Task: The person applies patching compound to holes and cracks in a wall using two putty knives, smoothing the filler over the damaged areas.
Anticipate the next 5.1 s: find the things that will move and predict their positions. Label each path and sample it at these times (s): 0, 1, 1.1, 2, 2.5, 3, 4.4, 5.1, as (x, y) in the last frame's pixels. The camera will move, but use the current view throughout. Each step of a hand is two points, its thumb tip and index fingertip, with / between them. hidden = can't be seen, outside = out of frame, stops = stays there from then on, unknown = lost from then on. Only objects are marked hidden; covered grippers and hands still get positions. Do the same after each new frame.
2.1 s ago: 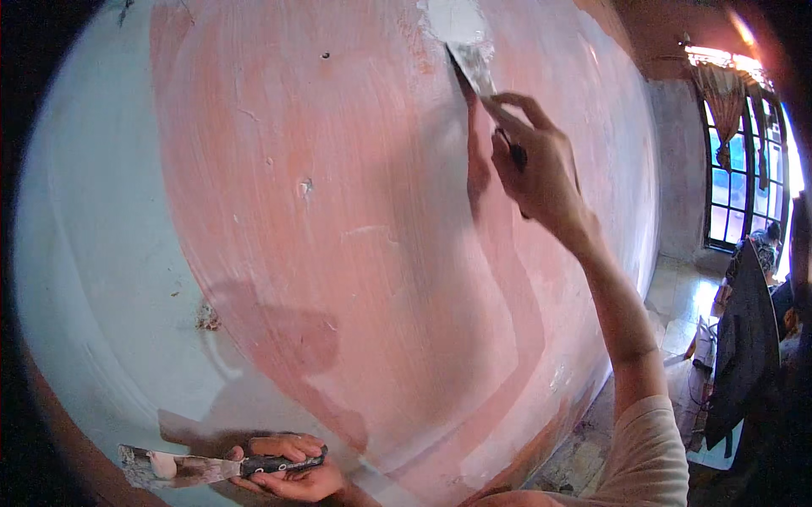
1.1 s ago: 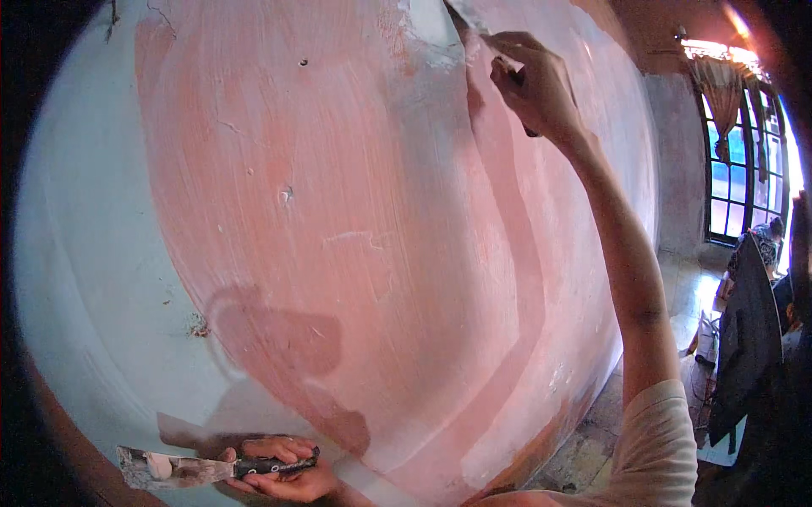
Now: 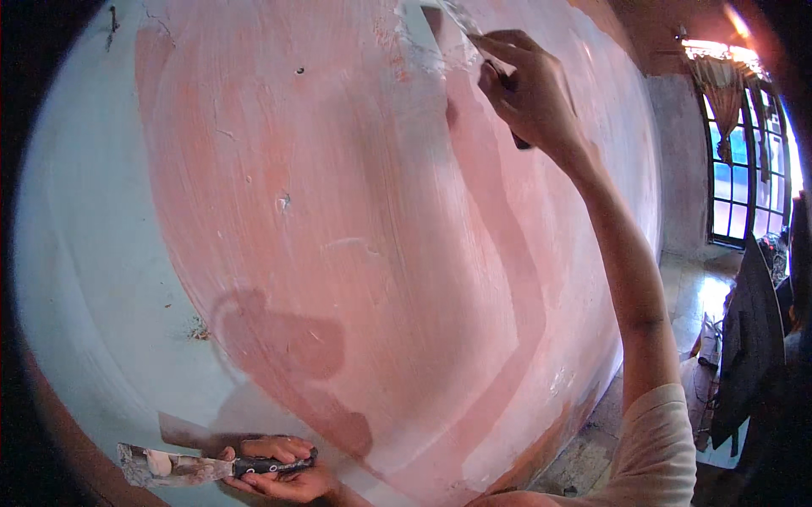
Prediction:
putty knife with black handle: (482, 48) (474, 128) (481, 119) (490, 19) (461, 15) (480, 22) (484, 35) (491, 33)
putty knife with black, white-marked handle: (221, 468) (222, 469) (221, 469) (216, 469) (208, 481) stops
left hand: (252, 476)/(222, 461) (246, 477)/(216, 453) (244, 478)/(214, 454) (231, 477)/(202, 443) (222, 481)/(217, 454) (209, 482)/(191, 457) (228, 479)/(218, 450) (219, 483)/(198, 456)
right hand: (487, 59)/(474, 32) (489, 152)/(469, 113) (493, 147)/(475, 108) (510, 47)/(494, 15) (489, 39)/(473, 15) (505, 41)/(491, 21) (515, 52)/(500, 34) (518, 52)/(504, 34)

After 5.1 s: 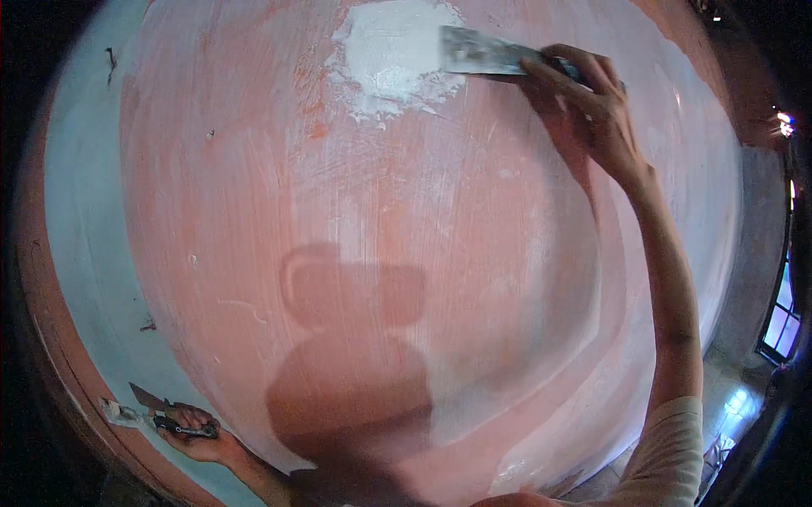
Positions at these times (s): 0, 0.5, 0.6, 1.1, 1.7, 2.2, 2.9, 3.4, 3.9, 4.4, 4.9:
putty knife with black handle: (514, 58) (454, 47) (501, 45) (622, 418) (552, 497) outside outside outside (540, 437) (572, 414) (556, 437)
putty knife with black, white-marked handle: (152, 421) (156, 410) (155, 411) (160, 414) (384, 442) (422, 486) (408, 487) stops
left hand: (159, 422)/(154, 398) (159, 418)/(156, 396) (159, 416)/(158, 396) (166, 424)/(176, 406) (361, 462)/(371, 445) (412, 486)/(404, 490) (402, 491)/(395, 493) (402, 494)/(399, 492) (397, 496)/(393, 491) (403, 496)/(397, 492) (405, 497)/(397, 492)
right hand: (557, 90)/(530, 60) (508, 68)/(466, 40) (546, 72)/(509, 44) (623, 419)/(634, 408) (550, 500)/(571, 488) outside outside outside (531, 450)/(545, 437) (559, 433)/(572, 417) (550, 450)/(562, 438)

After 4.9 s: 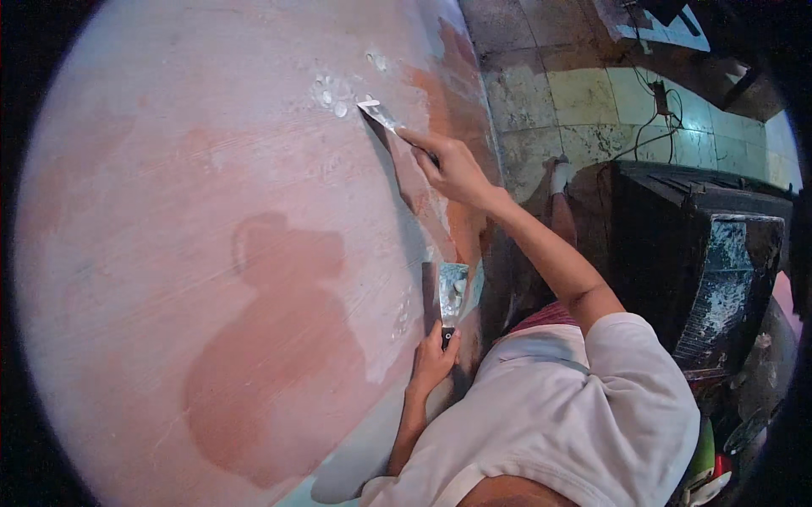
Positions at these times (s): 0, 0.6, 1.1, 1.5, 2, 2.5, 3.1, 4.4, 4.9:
putty knife with black handle: (396, 129) (394, 78) (408, 81) (526, 173) (536, 193) (524, 199) (520, 220) (356, 112) (374, 90)
putty knife with black, white-marked handle: (449, 317) (448, 318) (453, 317) (464, 242) (469, 252) (466, 251) (462, 263) (467, 307) (470, 310)
left hand: (459, 327)/(452, 330) (459, 329)/(453, 333) (462, 329)/(459, 331) (464, 252)/(477, 249) (471, 256)/(481, 259) (468, 254)/(479, 258) (463, 271)/(470, 275) (466, 320)/(467, 322) (467, 320)/(468, 321)
right hand: (415, 141)/(400, 120) (411, 88)/(399, 74) (424, 95)/(418, 79) (529, 181)/(528, 161) (553, 211)/(544, 178) (542, 217)/(529, 184) (534, 232)/(520, 204) (382, 146)/(365, 117) (422, 118)/(382, 93)

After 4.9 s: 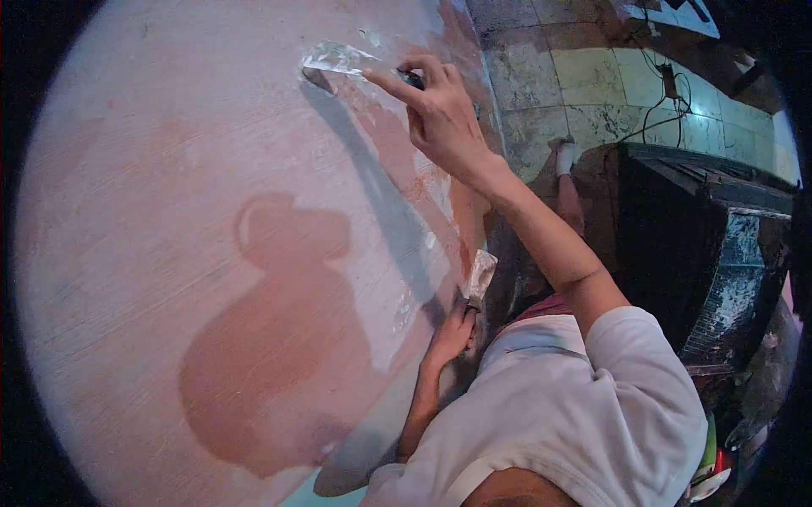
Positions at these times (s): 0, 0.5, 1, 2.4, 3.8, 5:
putty knife with black handle: (364, 68) (375, 90) (374, 91) (365, 105) (357, 91) (362, 59)
right hand: (419, 97)/(373, 71) (415, 114)/(372, 89) (417, 114)/(373, 90) (403, 130)/(365, 96) (377, 125)/(362, 89) (404, 85)/(369, 59)

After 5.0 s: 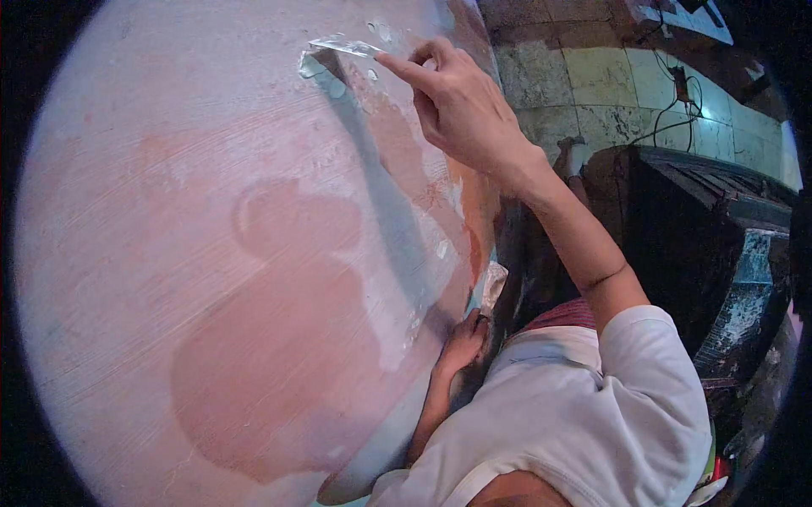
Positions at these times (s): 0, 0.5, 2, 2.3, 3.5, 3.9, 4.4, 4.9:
putty knife with black handle: (376, 55) (367, 74) (369, 61) (403, 106) (373, 104) (388, 84) (405, 107) (375, 96)
right hand: (422, 85)/(384, 54) (416, 110)/(372, 76) (415, 86)/(384, 58) (449, 129)/(418, 101) (403, 143)/(383, 109) (424, 127)/(394, 89) (436, 147)/(406, 108) (402, 132)/(379, 97)

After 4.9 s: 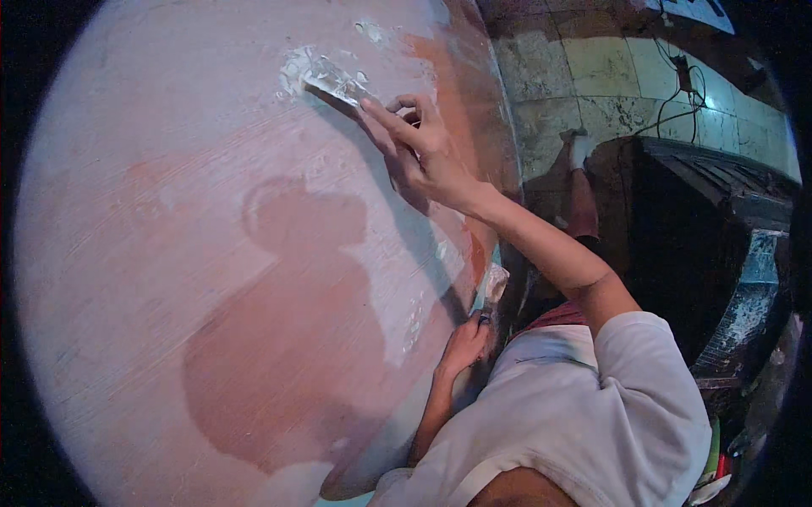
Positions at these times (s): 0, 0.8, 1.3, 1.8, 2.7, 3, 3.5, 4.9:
putty knife with black handle: (364, 101) (380, 106) (388, 74) (379, 72) (361, 81) (387, 143) (347, 83) (369, 74)
right hand: (394, 136)/(368, 103) (413, 141)/(383, 106) (431, 106)/(394, 73) (430, 110)/(395, 76) (409, 117)/(368, 80) (419, 174)/(394, 138) (384, 122)/(354, 82) (415, 116)/(366, 82)

